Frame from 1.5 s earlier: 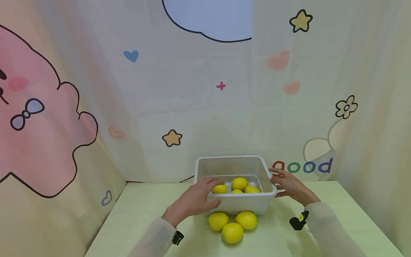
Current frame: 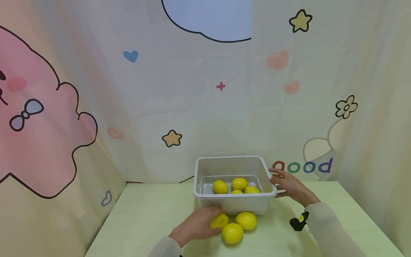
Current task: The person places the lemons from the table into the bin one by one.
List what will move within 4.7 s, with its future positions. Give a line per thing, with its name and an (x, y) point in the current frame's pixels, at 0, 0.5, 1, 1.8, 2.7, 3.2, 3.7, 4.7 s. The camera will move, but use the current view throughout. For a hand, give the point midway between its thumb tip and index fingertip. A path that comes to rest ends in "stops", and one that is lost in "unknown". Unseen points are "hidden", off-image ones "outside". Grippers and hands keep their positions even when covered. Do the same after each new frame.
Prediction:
yellow lemon: (218, 221) (218, 222) (217, 225) (213, 233) (212, 228) (212, 220) (212, 209) (209, 186)
left hand: (225, 215) (224, 220) (223, 221) (219, 228) (219, 224) (218, 216) (218, 206) (216, 185)

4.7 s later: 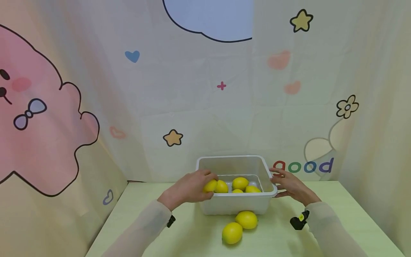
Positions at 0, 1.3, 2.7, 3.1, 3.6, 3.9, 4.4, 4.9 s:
yellow lemon: (209, 186) (212, 168) (209, 167) (212, 166) (213, 169) (211, 190) stops
left hand: (216, 184) (218, 167) (215, 167) (218, 166) stops

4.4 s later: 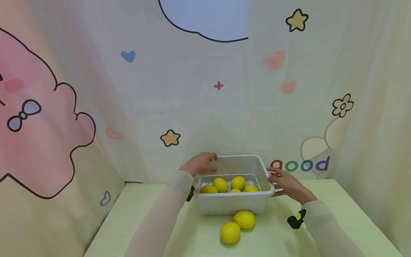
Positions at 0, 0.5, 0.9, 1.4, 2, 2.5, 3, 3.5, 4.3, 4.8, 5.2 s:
yellow lemon: (230, 232) (230, 232) (230, 232) (230, 232) (230, 232) (230, 232) (230, 232) (231, 232) (231, 239) stops
left hand: (219, 163) (218, 165) (220, 169) (223, 177) (230, 192) (234, 206) (239, 220) (238, 225) (237, 236) stops

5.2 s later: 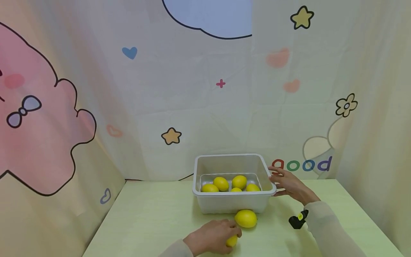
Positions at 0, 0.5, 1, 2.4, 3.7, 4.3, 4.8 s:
yellow lemon: (230, 240) (228, 230) (224, 209) (223, 174) (221, 166) stops
left hand: (236, 236) (234, 226) (231, 208) (230, 174) (228, 167) stops

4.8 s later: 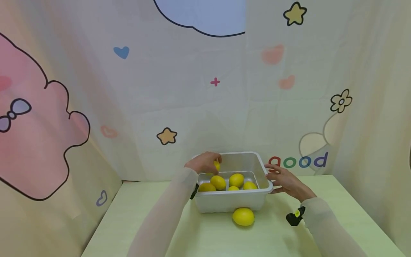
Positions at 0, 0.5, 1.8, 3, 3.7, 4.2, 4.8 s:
yellow lemon: (215, 166) (222, 189) stops
yellow lemon: (243, 217) (243, 217) (243, 217) (243, 217) (243, 217) (244, 219) (244, 235)
left hand: (221, 166) (221, 164) (229, 172) (243, 204) (249, 215) (250, 219) (249, 230)

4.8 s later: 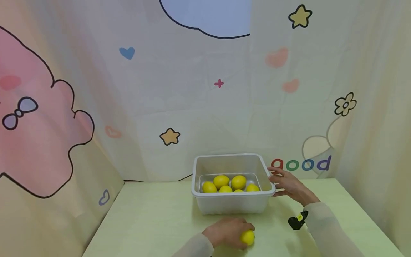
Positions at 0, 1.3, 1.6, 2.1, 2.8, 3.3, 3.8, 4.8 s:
yellow lemon: (246, 237) (241, 237) (239, 230) (237, 218) (235, 208) (234, 199) (231, 185) (226, 164)
left hand: (251, 232) (243, 232) (243, 226) (240, 214) (240, 205) (238, 195) (236, 183) (231, 165)

